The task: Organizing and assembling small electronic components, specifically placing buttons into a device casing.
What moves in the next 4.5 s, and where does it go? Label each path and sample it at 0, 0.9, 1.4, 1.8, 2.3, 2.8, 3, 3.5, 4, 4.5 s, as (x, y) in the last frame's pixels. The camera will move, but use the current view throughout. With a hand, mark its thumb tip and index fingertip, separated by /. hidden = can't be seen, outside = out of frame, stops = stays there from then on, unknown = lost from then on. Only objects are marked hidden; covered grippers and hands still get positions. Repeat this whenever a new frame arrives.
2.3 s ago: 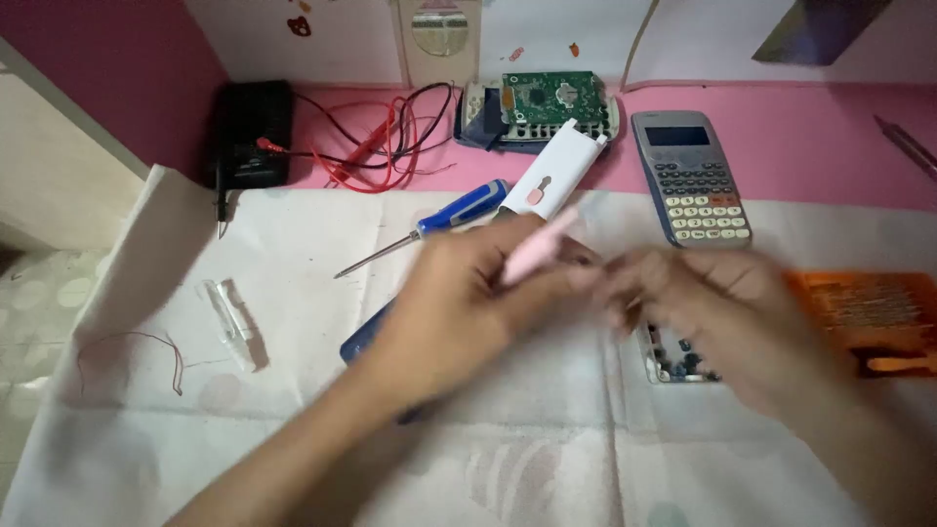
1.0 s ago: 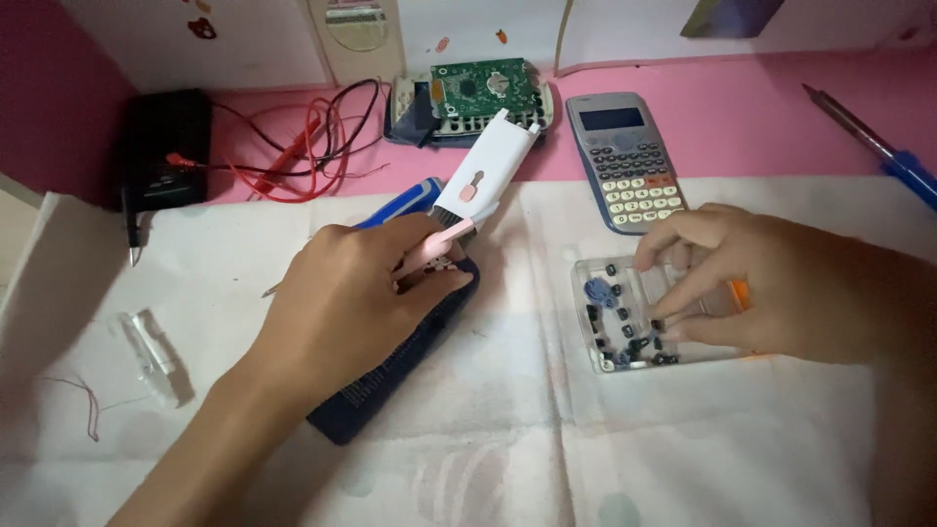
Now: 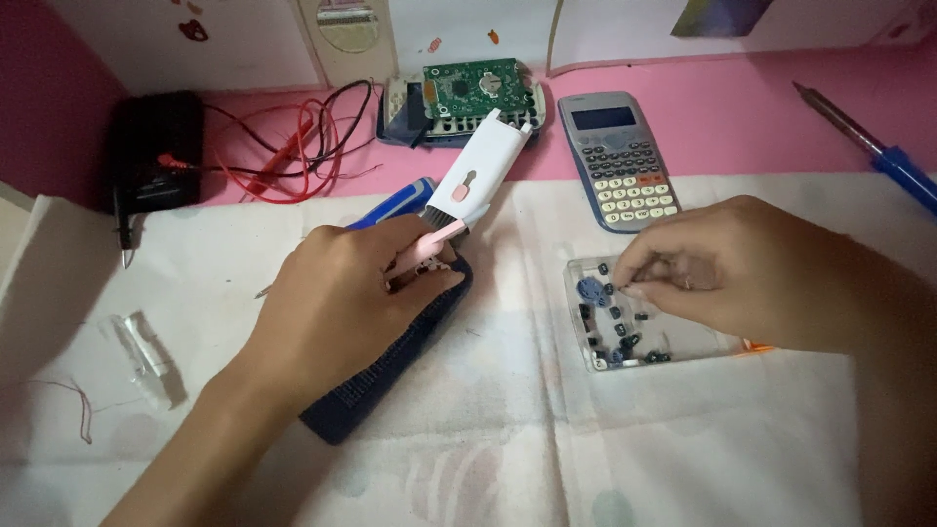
pink cleaning pen with grey tip: (417, 252) (417, 250) (418, 252) (418, 252) (449, 237) (510, 265) (523, 277) (522, 274) (533, 284) (529, 283)
small white calculator key: (631, 362) (629, 361) (650, 346) (616, 303) (567, 239) (574, 231) (575, 237) (563, 237) (571, 247) (569, 254)
left hand: (446, 275)/(437, 244) (446, 273)/(444, 236) (447, 274)/(438, 241) (449, 275)/(444, 242) (475, 255)/(478, 216) (524, 287)/(525, 169) (533, 303)/(540, 185) (535, 302)/(542, 185) (542, 312)/(554, 197) (538, 312)/(556, 195)
right hand: (635, 301)/(619, 296) (636, 366)/(642, 377) (659, 373)/(640, 335) (666, 377)/(675, 369) (571, 268)/(563, 219) (591, 231)/(565, 217) (589, 234)/(561, 227) (575, 260)/(572, 221) (571, 259)/(579, 245) (570, 268)/(572, 222)

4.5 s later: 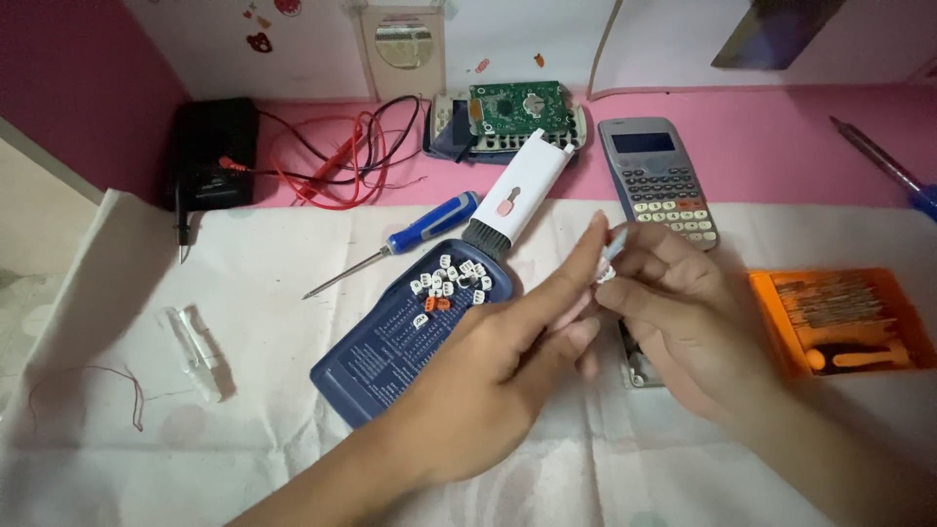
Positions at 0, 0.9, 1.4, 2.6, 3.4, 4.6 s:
pink cleaning pen with grey tip: (578, 303) (571, 315) (574, 314) (566, 309) (580, 329) (566, 299)
left hand: (587, 332)/(609, 219) (595, 327)/(624, 233) (594, 330)/(634, 232) (590, 326)/(613, 232) (604, 348)/(635, 244) (573, 316)/(592, 216)
right hand: (607, 289)/(609, 244) (602, 294)/(607, 245) (605, 292)/(608, 244) (600, 291)/(611, 247) (613, 306)/(622, 246) (623, 267)/(596, 252)

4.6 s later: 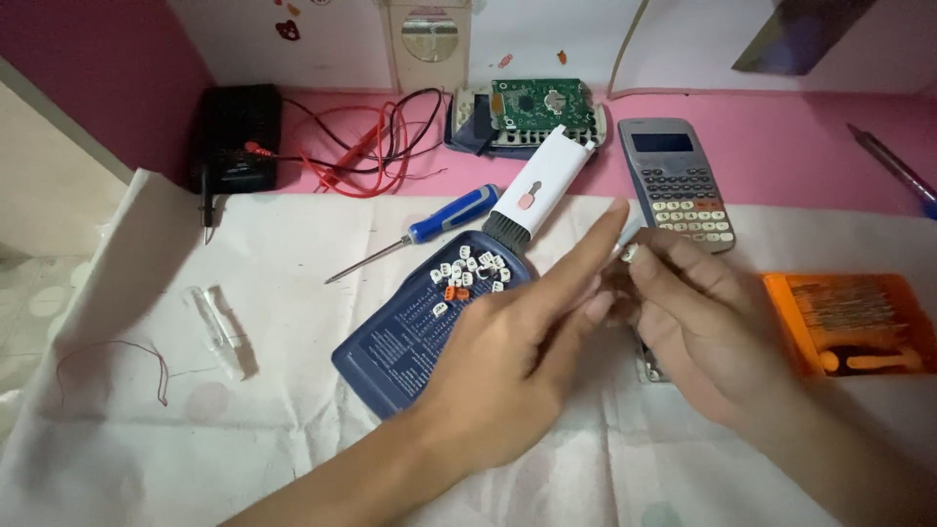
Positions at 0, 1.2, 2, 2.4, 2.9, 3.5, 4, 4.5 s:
pink cleaning pen with grey tip: (589, 288) (590, 296) (581, 290) (574, 294) (576, 294) (578, 292) (581, 289) (556, 291)
small white calculator key: (630, 253) (620, 264) (611, 265) (607, 270) (604, 276) (599, 271) (591, 271) (594, 283)
left hand: (595, 305)/(618, 208) (587, 313)/(623, 209) (584, 305)/(612, 211) (595, 305)/(618, 220) (595, 308)/(615, 221) (599, 319)/(588, 209) (558, 366)/(578, 219) (571, 308)/(595, 235)
right hand: (640, 262)/(614, 247) (630, 271)/(619, 236) (622, 277)/(625, 228) (619, 283)/(623, 234) (612, 292)/(613, 245) (604, 288)/(612, 231) (599, 287)/(599, 249) (592, 297)/(591, 233)

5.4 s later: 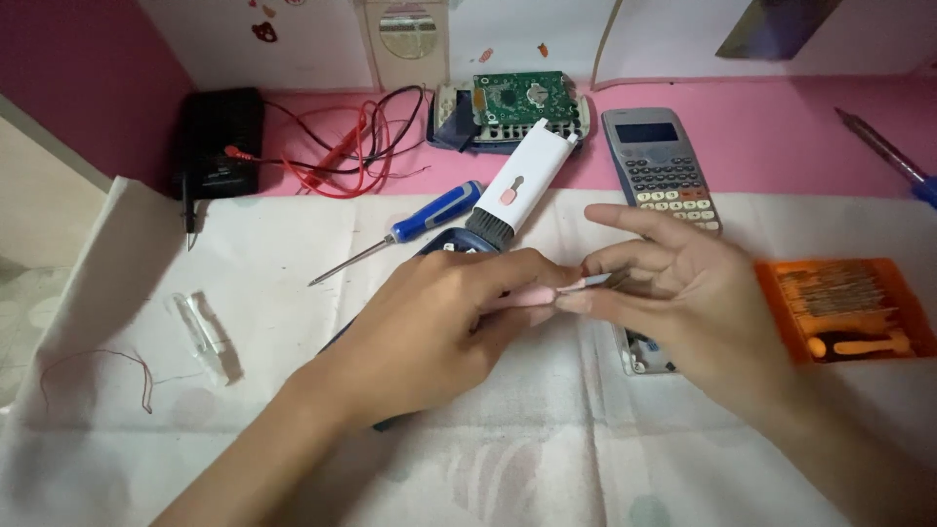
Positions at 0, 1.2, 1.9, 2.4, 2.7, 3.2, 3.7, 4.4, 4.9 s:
pink cleaning pen with grey tip: (530, 297) (556, 287) (572, 294) (568, 282) (573, 291) (571, 294) (569, 298) (550, 294) (552, 299)
small white calculator key: (564, 291) hidden (602, 274) (592, 265) hidden hidden hidden (599, 255) (592, 265)
left hand: (534, 307)/(575, 288) (572, 309)/(592, 264) (591, 311)/(613, 210) (575, 311)/(590, 213) (588, 315)/(605, 214) (582, 315)/(604, 220) (584, 316)/(603, 215) (574, 313)/(580, 214) (570, 312)/(589, 211)
right hand: (568, 303)/(582, 208) (606, 279)/(613, 190) (609, 283)/(612, 194) (602, 282)/(604, 207) (603, 274)/(599, 207) (604, 270)/(598, 208) (613, 278)/(610, 202) (609, 274)/(608, 203) (601, 282)/(593, 217)

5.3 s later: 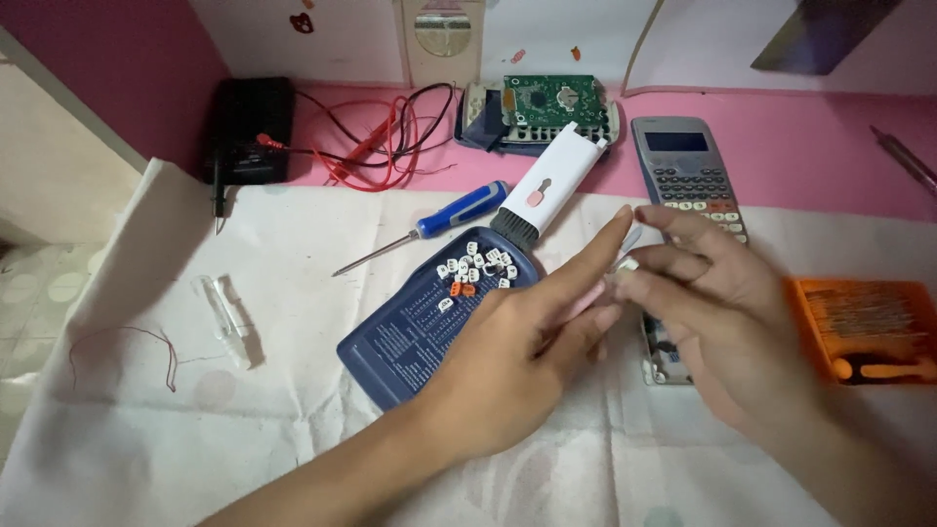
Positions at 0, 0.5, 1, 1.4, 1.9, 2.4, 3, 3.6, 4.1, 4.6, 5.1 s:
pink cleaning pen with grey tip: (587, 299) (588, 299) (575, 281) (586, 289) (608, 296) (605, 291) (603, 313) (596, 311) (603, 314) (595, 307) (583, 284)
small white calculator key: (628, 265) (628, 263) (629, 264) (643, 259) (633, 275) (627, 280) (638, 286) (639, 286) (634, 286) (630, 285) (627, 265)
left hand: (609, 314)/(627, 212) (606, 316)/(631, 217) (601, 294)/(612, 200) (606, 304)/(621, 205) (592, 323)/(647, 221) (576, 317)/(648, 227) (616, 328)/(671, 238) (617, 327)/(665, 235) (621, 330)/(674, 243) (596, 321)/(658, 236) (575, 309)/(632, 221)
right hand: (635, 284)/(637, 215) (634, 284)/(632, 218) (636, 283)/(620, 251) (647, 283)/(635, 247) (633, 291)/(619, 283) (624, 289)/(626, 294) (635, 296)/(629, 280) (639, 288)/(620, 274) (635, 294)/(621, 297) (625, 289)/(626, 294) (628, 283)/(614, 260)

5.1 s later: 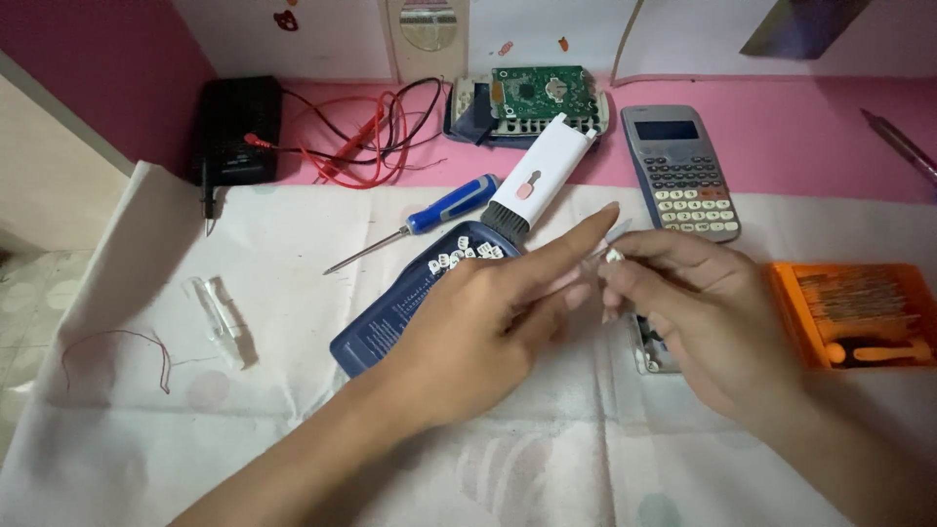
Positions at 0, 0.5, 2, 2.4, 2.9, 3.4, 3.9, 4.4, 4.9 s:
pink cleaning pen with grey tip: (568, 277) (580, 286) (577, 293) (582, 289) (568, 285) (529, 246) (476, 242) (470, 232) (474, 235)
small white calculator key: (613, 256) (621, 260) (610, 275) (617, 267) (612, 269) hidden hidden hidden hidden
left hand: (561, 302)/(614, 212) (573, 309)/(623, 219) (584, 307)/(631, 218) (587, 306)/(631, 217) (588, 299)/(621, 243) (546, 268)/(569, 258) (484, 246)/(444, 265) (480, 251)/(461, 238) (488, 253)/(465, 241)
right hand: (615, 275)/(601, 252) (617, 278)/(615, 258) (602, 289)/(596, 282) (611, 279)/(609, 274) (623, 276)/(607, 260) (605, 281)/(590, 290) (664, 303)/(664, 294) (654, 362)/(656, 383) (658, 356)/(665, 370)

